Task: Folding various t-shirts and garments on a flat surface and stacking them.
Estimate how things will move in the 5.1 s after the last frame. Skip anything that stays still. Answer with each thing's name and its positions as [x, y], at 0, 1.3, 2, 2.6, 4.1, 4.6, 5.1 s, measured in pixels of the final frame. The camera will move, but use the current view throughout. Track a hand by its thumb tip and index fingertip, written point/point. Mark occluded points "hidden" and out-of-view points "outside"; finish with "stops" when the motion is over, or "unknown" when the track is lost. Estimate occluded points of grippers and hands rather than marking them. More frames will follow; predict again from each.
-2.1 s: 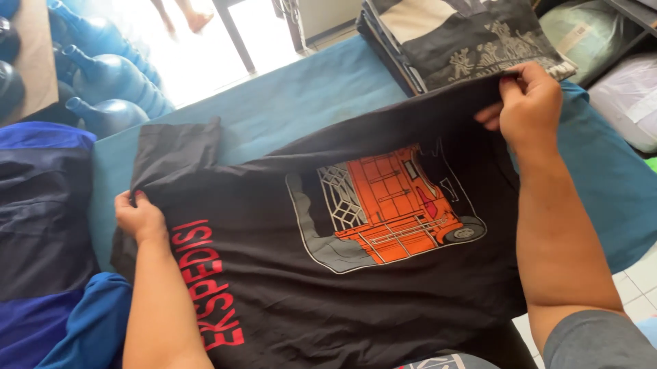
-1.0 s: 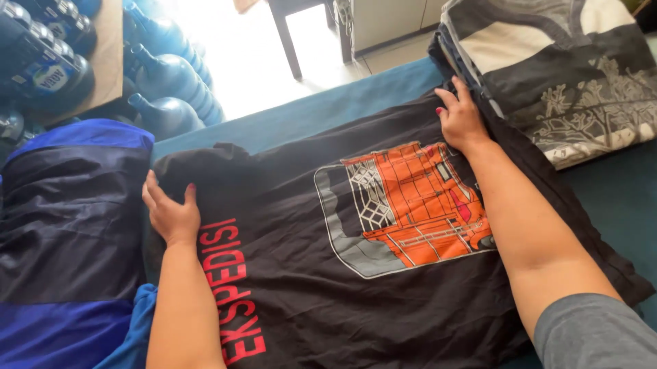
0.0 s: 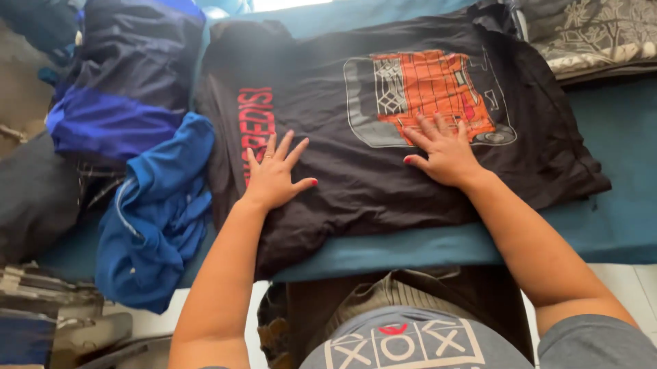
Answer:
black t-shirt with orange truck print: [370, 133] [384, 120] [376, 127] [386, 133] [380, 146] [376, 139] [381, 144]
left hand: [312, 181]/[303, 141] [271, 180]/[281, 169] [314, 209]/[318, 190] [307, 237]/[313, 237] [314, 252]/[320, 234] [324, 241]/[312, 239] [392, 191]/[380, 159]
right hand: [411, 152]/[408, 125] [461, 195]/[472, 151] [565, 173]/[581, 158] [619, 174]/[630, 163] [592, 243]/[591, 189] [624, 229]/[612, 189] [450, 192]/[453, 158]

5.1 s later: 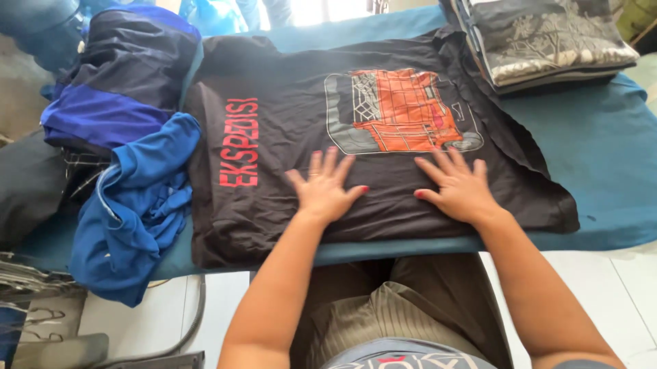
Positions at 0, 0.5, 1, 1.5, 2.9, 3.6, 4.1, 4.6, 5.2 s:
black t-shirt with orange truck print: [354, 144] [350, 141] [350, 132] [350, 134] [330, 137] [337, 118] [327, 116] [333, 118] [330, 127]
crumpled bright blue garment: [133, 210] [133, 210] [127, 209] [106, 218] [121, 217] [124, 233] [115, 232] [114, 223] [114, 223]
left hand: [364, 185]/[353, 157] [284, 169]/[277, 142] [212, 154]/[205, 134] [180, 175]/[162, 158] [232, 166]/[227, 144] [148, 160]/[154, 163] [162, 152]/[166, 158] [183, 175]/[188, 166] [217, 189]/[219, 157]
right hand: [420, 189]/[422, 158] [500, 154]/[525, 130] [382, 168]/[379, 144] [388, 170]/[382, 146] [305, 99]/[296, 94] [210, 94]/[201, 87] [201, 128]/[192, 114] [178, 144]/[181, 120] [226, 179]/[211, 155]

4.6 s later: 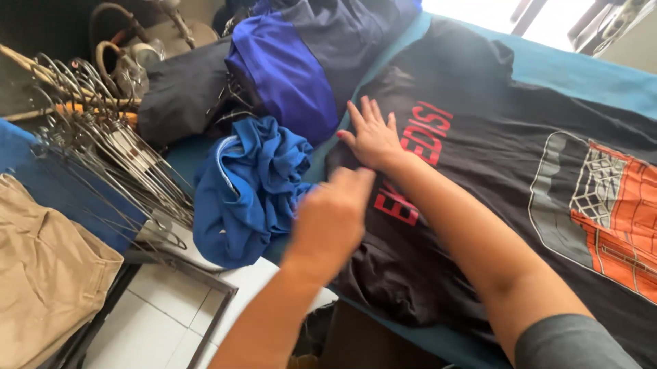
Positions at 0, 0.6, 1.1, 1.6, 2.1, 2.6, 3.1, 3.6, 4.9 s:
black t-shirt with orange truck print: [529, 195] [530, 212] [527, 221] [500, 211] [499, 208] [504, 204] [502, 200] [502, 173] [523, 181]
left hand: [348, 187]/[357, 179] [363, 208]/[383, 176] [445, 141]/[454, 119] [441, 81]/[445, 62] [466, 70]/[474, 50] [528, 108]/[536, 90] [512, 104]/[517, 83] outside outside
right hand: [339, 129]/[351, 102] [367, 191]/[365, 159] [554, 205]/[543, 184] outside outside outside outside outside outside

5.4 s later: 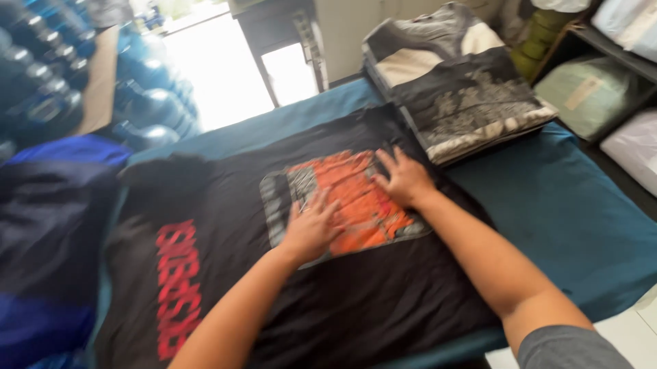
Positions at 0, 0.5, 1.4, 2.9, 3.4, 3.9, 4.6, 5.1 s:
black t-shirt with orange truck print: [303, 236] [305, 252] [300, 260] [254, 313] [273, 293] [287, 257] [278, 269] [284, 263]
left hand: [340, 229]/[339, 202] [274, 303]/[267, 267] outside outside outside [162, 366]/[151, 351] outside/[135, 361] outside/[127, 363]
right hand: [377, 178]/[379, 153] [431, 252]/[430, 221] [475, 304]/[484, 263] outside [211, 329]/[207, 328] [235, 319]/[227, 293] [154, 335]/[169, 317] [183, 284]/[173, 270]

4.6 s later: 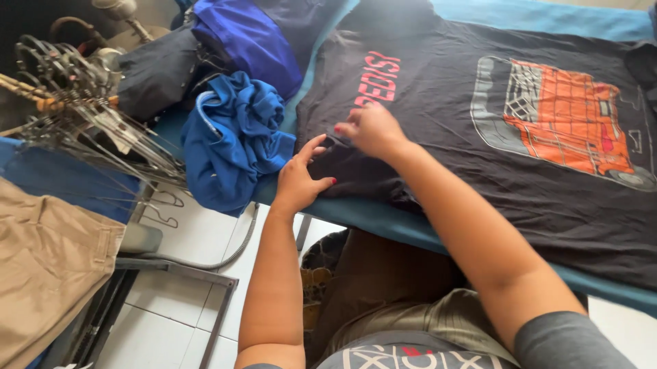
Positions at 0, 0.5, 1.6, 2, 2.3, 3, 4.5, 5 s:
left hand: [334, 183]/[325, 136] [335, 168]/[318, 134] [319, 152]/[310, 136] [324, 136]/[313, 111] [304, 176]/[301, 119] [328, 119]/[313, 102] [440, 103]/[446, 76] [429, 154]/[432, 126]
right hand: [339, 129]/[348, 126] [359, 112]/[358, 96] [364, 119]/[375, 106] [383, 142]/[400, 119] [397, 201]/[386, 121] [401, 197]/[389, 167] [498, 122]/[508, 99] [562, 186]/[567, 174]

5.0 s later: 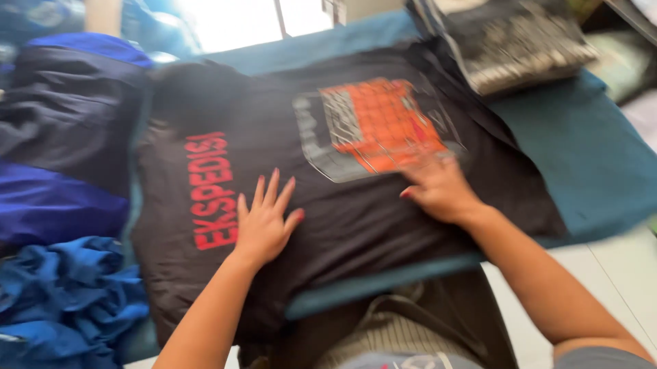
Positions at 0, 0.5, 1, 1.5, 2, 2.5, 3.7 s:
black t-shirt with orange truck print: [328, 174] [326, 178] [326, 188] [309, 205] [309, 207] [308, 207] [332, 164]
left hand: [291, 207]/[282, 178] [248, 248]/[230, 224] [332, 306]/[318, 253] [233, 307]/[228, 287] [187, 327]/[169, 329] [206, 344]/[208, 346] [141, 281]/[122, 242]
right hand: [410, 178]/[410, 166] [492, 191]/[511, 168] [435, 265]/[432, 217] [417, 271]/[401, 246] [300, 303]/[273, 274] [256, 347]/[222, 305] [515, 249]/[515, 202]

